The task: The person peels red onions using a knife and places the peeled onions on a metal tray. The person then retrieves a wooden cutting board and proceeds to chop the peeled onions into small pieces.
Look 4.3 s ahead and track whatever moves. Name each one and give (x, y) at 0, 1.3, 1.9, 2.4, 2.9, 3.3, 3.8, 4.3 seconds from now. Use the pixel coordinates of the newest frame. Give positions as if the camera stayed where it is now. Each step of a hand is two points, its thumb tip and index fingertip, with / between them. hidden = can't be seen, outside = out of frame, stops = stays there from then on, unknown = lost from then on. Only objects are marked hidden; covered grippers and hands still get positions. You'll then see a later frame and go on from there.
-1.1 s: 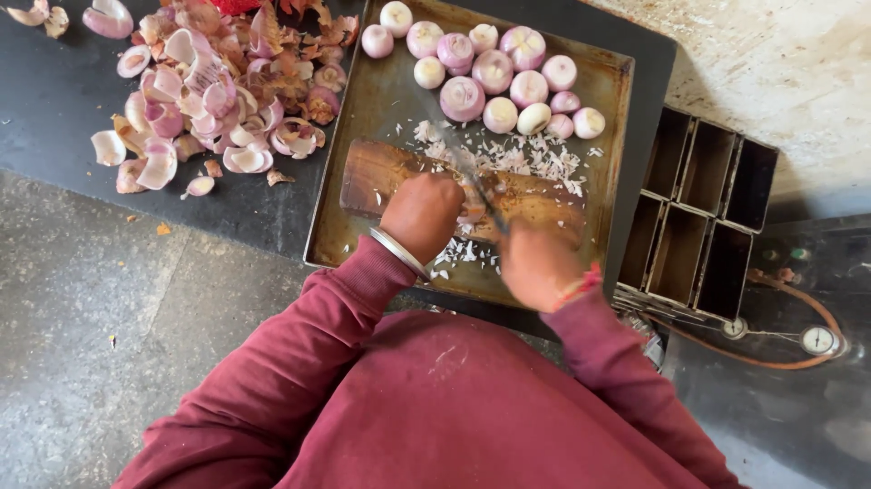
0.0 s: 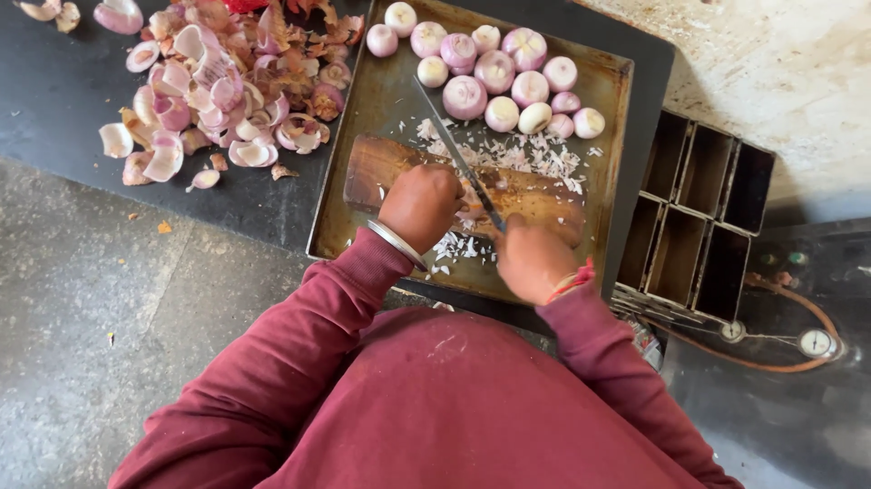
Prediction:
long knife with blue handle: (461, 162) (467, 143) (460, 154) (451, 159) (470, 138) (467, 147) (451, 161) (457, 157)
right hand: (500, 232)/(519, 234) (495, 231)/(510, 232) (491, 227)/(504, 231) (489, 230)/(505, 233) (489, 230)/(503, 235) (496, 231)/(510, 234) (479, 234)/(497, 239) (479, 231)/(496, 235)

